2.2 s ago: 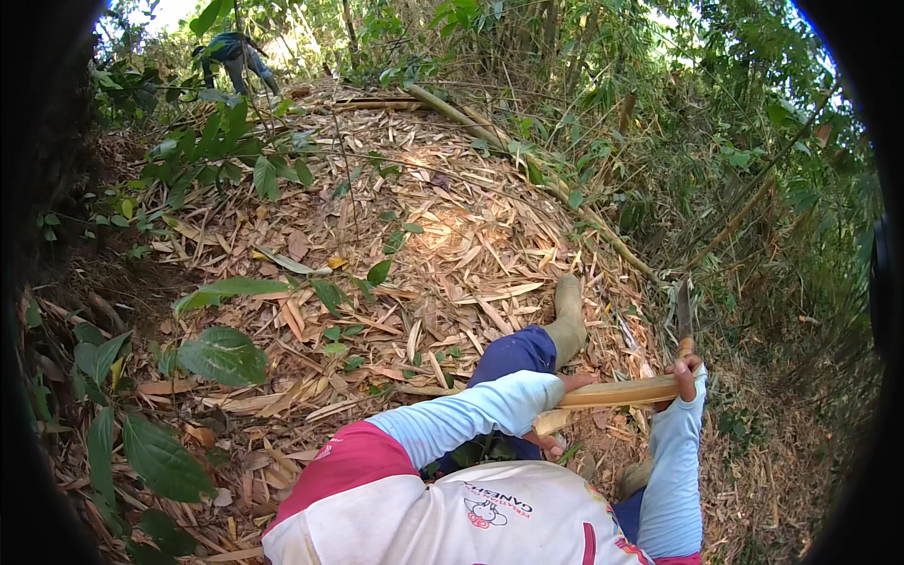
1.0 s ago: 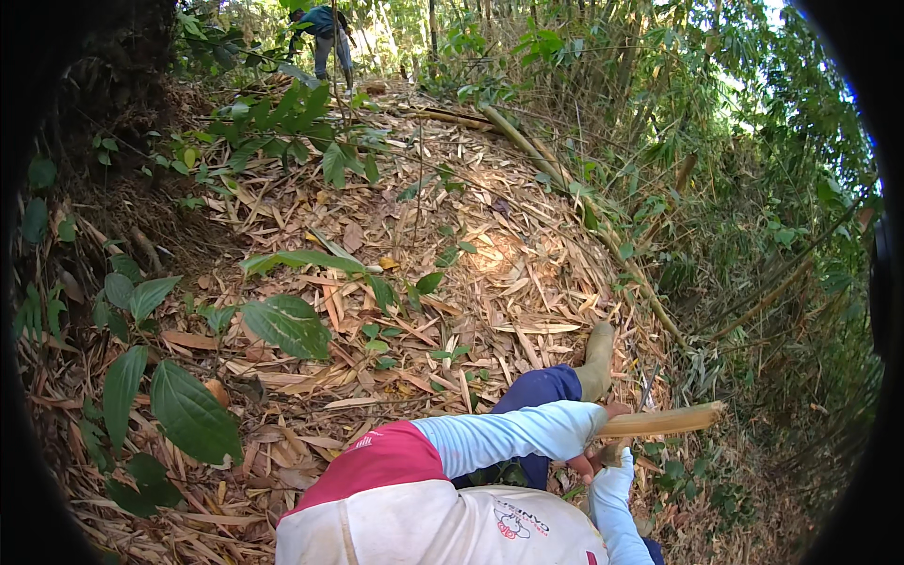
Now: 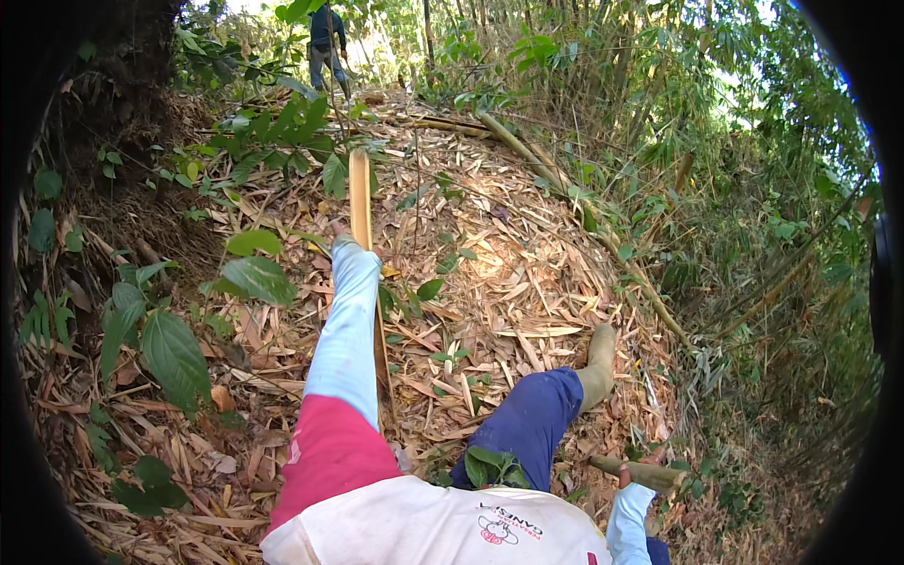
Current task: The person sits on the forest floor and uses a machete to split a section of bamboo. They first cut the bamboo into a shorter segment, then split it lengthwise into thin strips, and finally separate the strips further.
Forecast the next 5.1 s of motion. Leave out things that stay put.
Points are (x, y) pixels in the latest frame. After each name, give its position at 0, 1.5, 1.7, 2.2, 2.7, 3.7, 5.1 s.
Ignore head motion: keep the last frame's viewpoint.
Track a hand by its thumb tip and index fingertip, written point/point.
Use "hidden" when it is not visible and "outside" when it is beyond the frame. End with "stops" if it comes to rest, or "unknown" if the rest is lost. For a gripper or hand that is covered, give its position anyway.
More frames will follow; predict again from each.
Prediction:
machete: (670, 441) (651, 462) (634, 491) (618, 497) (618, 491) (619, 489) (630, 475)
narrow split bamboo strip: (366, 268) (412, 328) stops
wide split bamboo strip: (638, 473) (594, 425) (588, 416) (582, 340) (535, 282) (531, 290) (547, 249)
left hand: (378, 250)/(333, 223) (581, 424)/(579, 396) (579, 418)/(579, 390) (569, 330)/(583, 303) (548, 257)/(535, 221) (550, 258)/(537, 248) (553, 259)/(544, 239)
right hand: (623, 469)/(654, 454) (587, 490)/(616, 477) (580, 507)/(604, 500) (577, 510)/(600, 501) (578, 507)/(598, 501) (580, 513)/(595, 504) (590, 508)/(602, 499)

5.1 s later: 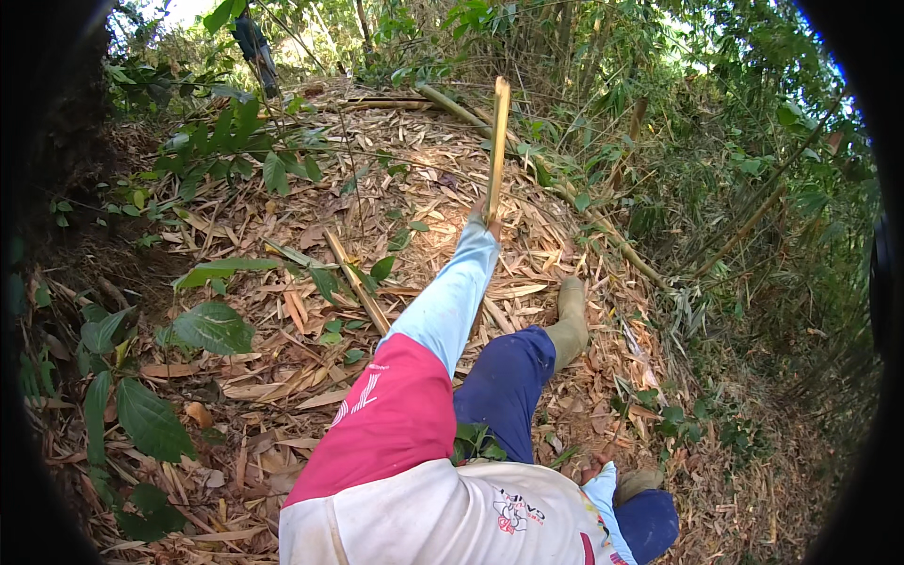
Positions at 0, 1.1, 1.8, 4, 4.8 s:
machete: (619, 428) (681, 409) (669, 385) (699, 354) (815, 448)
wide split bamboo strip: (492, 209) (587, 373) (653, 350) (604, 334) (578, 328)
left hand: (498, 219)/(488, 199) (597, 382)/(601, 377) (657, 352)/(655, 337) (621, 320)/(621, 318) (573, 302)/(595, 318)
right hand: (584, 467)/(595, 456) (640, 451)/(661, 440) (621, 394)/(644, 379) (656, 413)/(663, 407) (785, 459)/(791, 459)

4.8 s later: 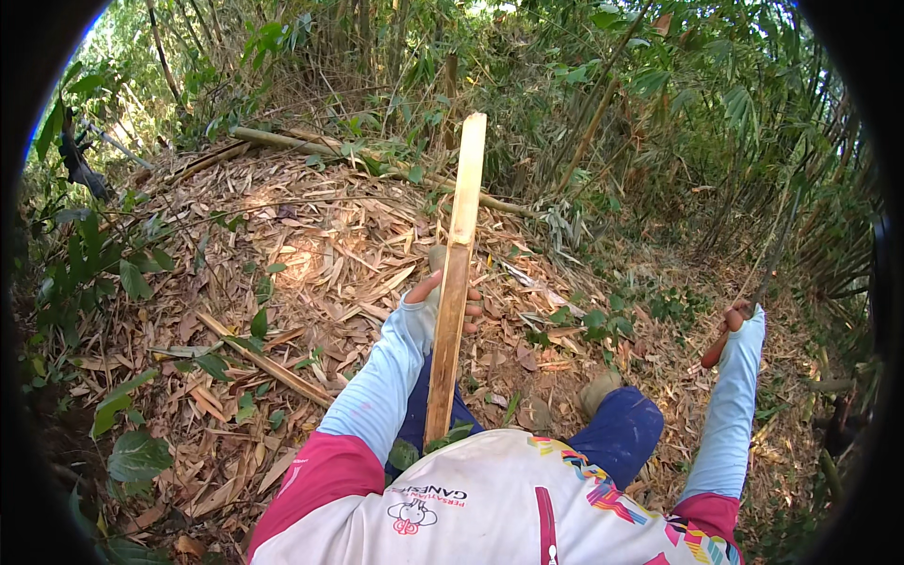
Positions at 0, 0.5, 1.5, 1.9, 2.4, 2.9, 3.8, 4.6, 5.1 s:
machete: (753, 282) (645, 323) (597, 354) (586, 378) (693, 391) (708, 380) (697, 405) (636, 354) (591, 369)
wide split bamboo strip: (453, 290) (457, 269) (439, 217) (443, 217) (423, 226) (524, 255) (659, 405) (664, 380) (649, 372)
left hand: (436, 269)/(466, 273) (454, 251)/(464, 227) (415, 179)/(447, 178) (412, 187)/(448, 184) (401, 194)/(434, 190) (524, 243)/(536, 252) (655, 408)/(642, 413) (661, 388)/(644, 394) (638, 380)/(620, 397)
right hand: (726, 306)/(733, 303) (629, 371)/(640, 350) (588, 409)/(607, 370) (580, 441)/(598, 404) (653, 450)/(668, 441) (664, 433)/(678, 433) (666, 460)/(676, 461) (671, 428)/(673, 426) (646, 437)/(650, 433)

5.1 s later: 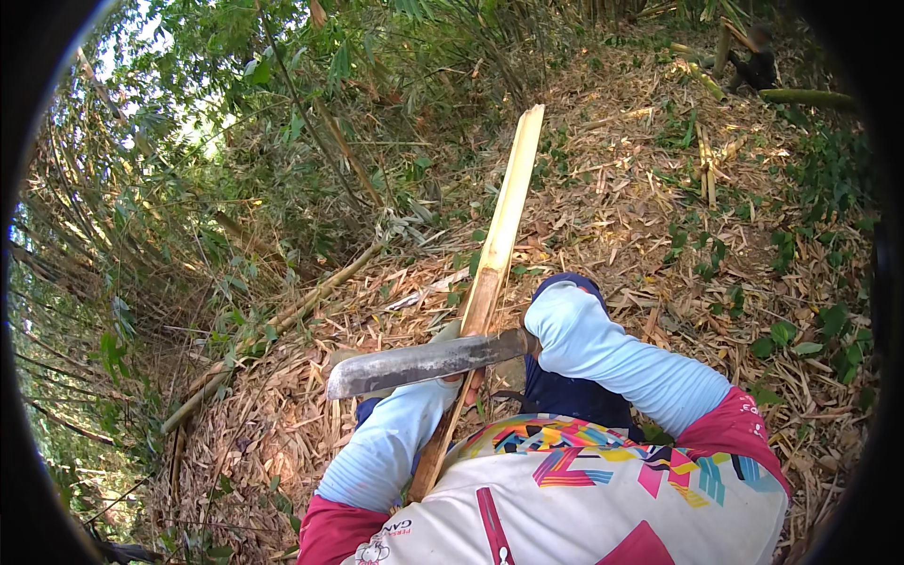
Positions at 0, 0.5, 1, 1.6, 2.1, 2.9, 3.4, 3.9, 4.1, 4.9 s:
machete: (431, 362) (446, 286) (438, 352) (463, 136) (518, 211) (379, 368) (391, 365) (384, 272) (396, 365) (432, 139)
wide split bamboo strip: (480, 304) (468, 296) (462, 309) (440, 305) (383, 318) (407, 306) (415, 314) (408, 307) (413, 309) (431, 304)
left hand: (472, 326)/(487, 343) (462, 333)/(470, 336) (460, 345)/(469, 348) (432, 350)/(445, 357) (391, 345)/(385, 331) (425, 353)/(431, 346) (425, 362)/(425, 353) (417, 366)/(417, 358) (420, 363)/(422, 352) (435, 364)/(435, 360)
right hand: (547, 341)/(546, 336) (555, 305)/(559, 301) (556, 308)/(553, 303) (545, 163)/(541, 158) (559, 227)/(565, 221) (484, 345)/(480, 336) (498, 316)/(489, 313) (490, 290)/(483, 287) (495, 311)/(493, 306) (526, 154)/(516, 152)

